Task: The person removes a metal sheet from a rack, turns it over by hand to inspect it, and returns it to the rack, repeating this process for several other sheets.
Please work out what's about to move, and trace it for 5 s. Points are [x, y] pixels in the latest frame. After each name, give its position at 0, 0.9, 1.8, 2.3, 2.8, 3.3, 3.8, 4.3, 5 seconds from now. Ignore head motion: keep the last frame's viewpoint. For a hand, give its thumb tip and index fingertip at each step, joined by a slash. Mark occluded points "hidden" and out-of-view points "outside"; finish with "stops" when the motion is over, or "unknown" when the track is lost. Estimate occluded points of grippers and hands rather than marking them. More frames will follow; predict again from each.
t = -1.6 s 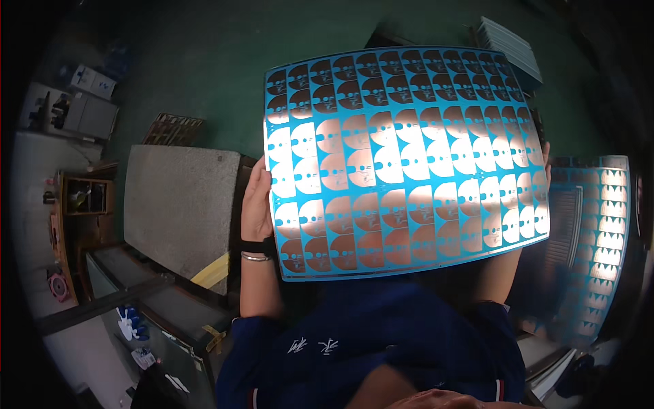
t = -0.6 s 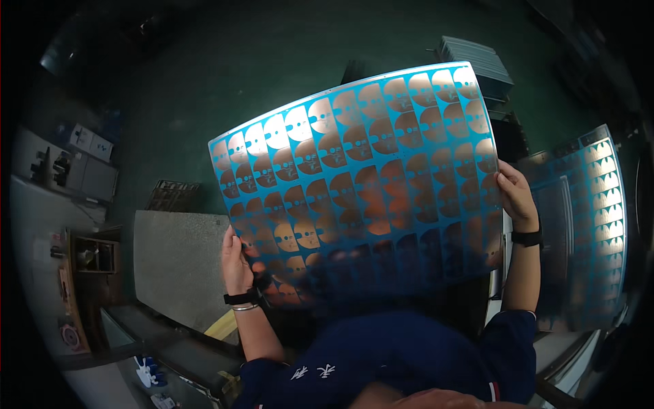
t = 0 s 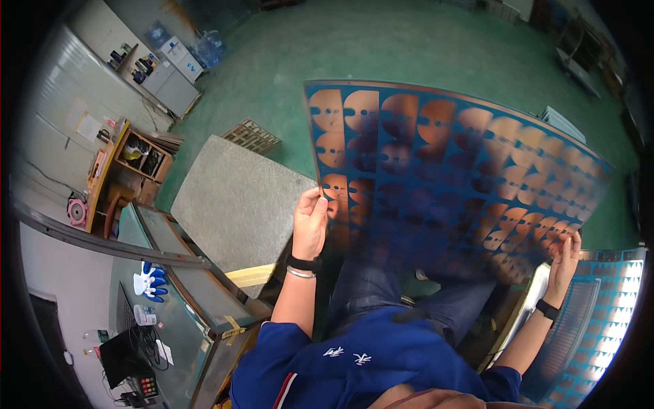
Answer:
blue and copper patterned metal sheet: [455, 179] [473, 216] [526, 178] [558, 182] [514, 181] [499, 185] hidden hidden hidden
blue and copper patterned metal sheet: hidden hidden hidden hidden hidden hidden hidden [518, 168] [456, 169]
left hand: [324, 199]/[327, 189] [358, 208]/[360, 192] [431, 219]/[434, 208] [379, 226]/[385, 223] unknown
right hand: [568, 240]/[569, 228] [569, 254]/[566, 238] [529, 272]/[537, 260] [554, 233]/[558, 230] [512, 206]/[522, 192] [485, 197]/[496, 186] [477, 203]/[484, 196] [536, 193]/[532, 201] [487, 256]/[482, 242]

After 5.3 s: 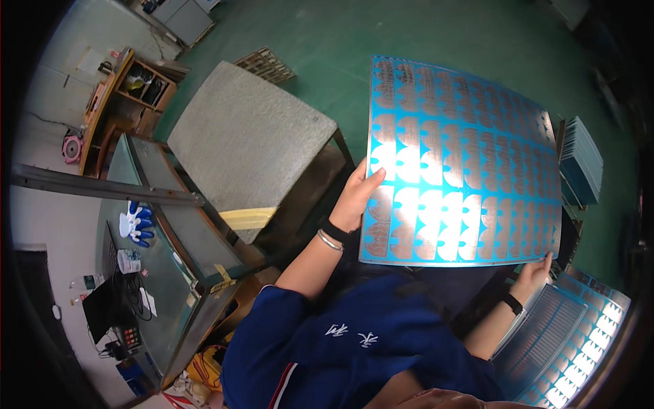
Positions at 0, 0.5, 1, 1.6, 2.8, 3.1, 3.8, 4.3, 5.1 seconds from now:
blue and copper patterned metal sheet: [468, 162] [452, 164] [457, 170] [466, 165] [461, 200] [458, 179] [476, 130] [476, 173] [473, 158]
left hand: [385, 170]/[390, 155] [374, 166]/[379, 149] [358, 168]/[360, 162] [341, 161]/[346, 166] [345, 153]/[343, 146] [349, 132]/[351, 113] [394, 162]/[402, 144] [377, 159]/[384, 143] [368, 162]/[376, 147]
right hand: [549, 253]/[549, 243] [546, 255]/[544, 246] [557, 270]/[553, 253] [559, 277]/[555, 254] [576, 261]/[574, 250] [565, 266]/[562, 255] [503, 239]/[506, 218] [558, 260]/[550, 238] [544, 255]/[532, 257]

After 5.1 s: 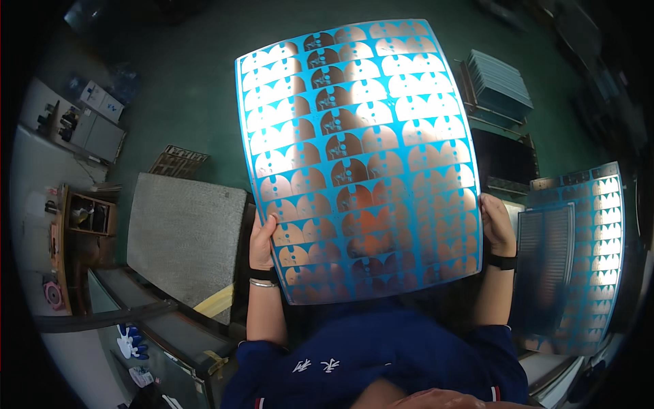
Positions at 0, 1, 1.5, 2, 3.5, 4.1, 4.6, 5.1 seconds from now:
blue and copper patterned metal sheet: [360, 158] [420, 199] [401, 182] [389, 148] [469, 120] [475, 117] [500, 134] [456, 123]
left hand: [271, 214]/[275, 197] [297, 172]/[287, 153] [277, 176]/[291, 162] [275, 182]/[285, 167] [328, 210]/[333, 204] [380, 168]/[387, 163] [412, 155]/[419, 147] [412, 158]/[414, 151]
right hand: [488, 195]/[479, 204] [528, 153]/[524, 137] [518, 168]/[508, 145] [507, 180]/[500, 159] [499, 150]/[502, 139] [486, 153]/[495, 148] [533, 167]/[543, 165] [464, 147]/[471, 142]

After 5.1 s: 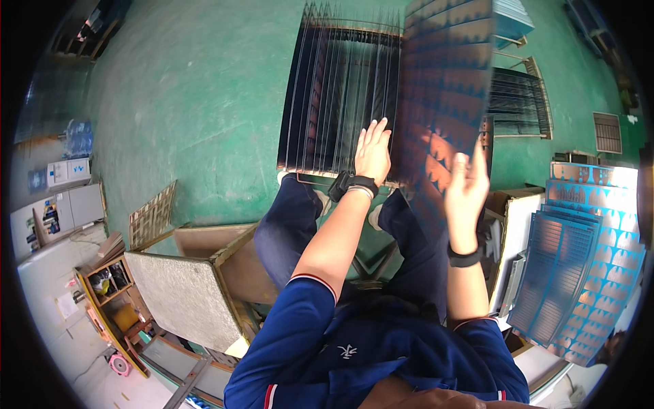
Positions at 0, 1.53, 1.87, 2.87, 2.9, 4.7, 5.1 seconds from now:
blue and copper patterned metal sheet: hidden [378, 162] [403, 205] [395, 239] [394, 239] [371, 214] [377, 207]
left hand: [387, 144]/[388, 131] [225, 263]/[238, 233] [240, 255]/[256, 243] [207, 273]/[214, 241] [212, 279]/[217, 247] [246, 295]/[245, 263] [253, 282]/[251, 244]
right hand: [460, 155]/[471, 137] [497, 159]/[484, 150] [522, 189]/[511, 163] [532, 225]/[522, 202] [532, 224]/[520, 209] [530, 233]/[528, 214] [542, 214]/[540, 197]

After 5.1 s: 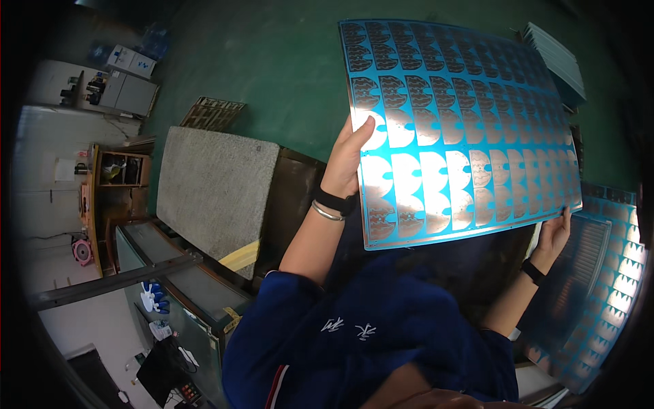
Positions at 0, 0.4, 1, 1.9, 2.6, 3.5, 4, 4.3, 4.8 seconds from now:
blue and copper patterned metal sheet: [465, 128] [464, 128] [469, 117] [473, 106] [482, 125] [554, 104] [553, 110] [515, 92] [540, 105]
left hand: [372, 118]/[377, 100] [371, 118]/[377, 101] [373, 143]/[366, 109] [328, 141]/[322, 114] [320, 135]/[323, 118] [435, 133]/[439, 136] [455, 123]/[461, 117] [457, 134]/[462, 121] [454, 133]/[457, 122]
right hand: [567, 209]/[567, 196] [565, 208]/[563, 195] [564, 218]/[564, 213] [554, 231]/[561, 213] [560, 223]/[564, 201] [554, 171]/[562, 162] [573, 169]/[586, 165] [520, 137]/[531, 130] [560, 146]/[572, 143]

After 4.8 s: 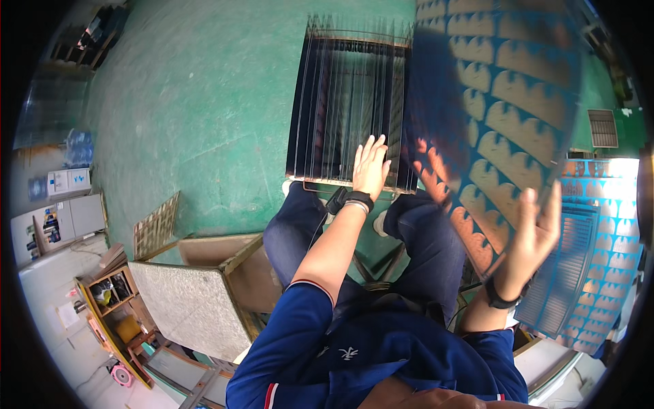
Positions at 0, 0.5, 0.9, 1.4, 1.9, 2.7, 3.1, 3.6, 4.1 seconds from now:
blue and copper patterned metal sheet: [490, 128] [435, 113] [426, 105] [413, 108] hidden hidden hidden hidden hidden
blue and copper patterned metal sheet: hidden hidden hidden hidden [333, 149] [410, 211] [416, 185] [410, 202] [406, 224]
left hand: [387, 162]/[386, 149] [387, 162]/[384, 164] [386, 168]/[384, 160] [381, 163]/[377, 165] [216, 259]/[230, 233] [205, 253]/[228, 226] [285, 264]/[283, 234] [246, 239]/[252, 223] [221, 239]/[229, 230]
right hand: [526, 194]/[544, 173] [450, 161]/[460, 139] [436, 148]/[443, 126] [410, 158]/[408, 139] [462, 183]/[460, 165] [509, 223]/[500, 200] [533, 245]/[529, 224] unknown

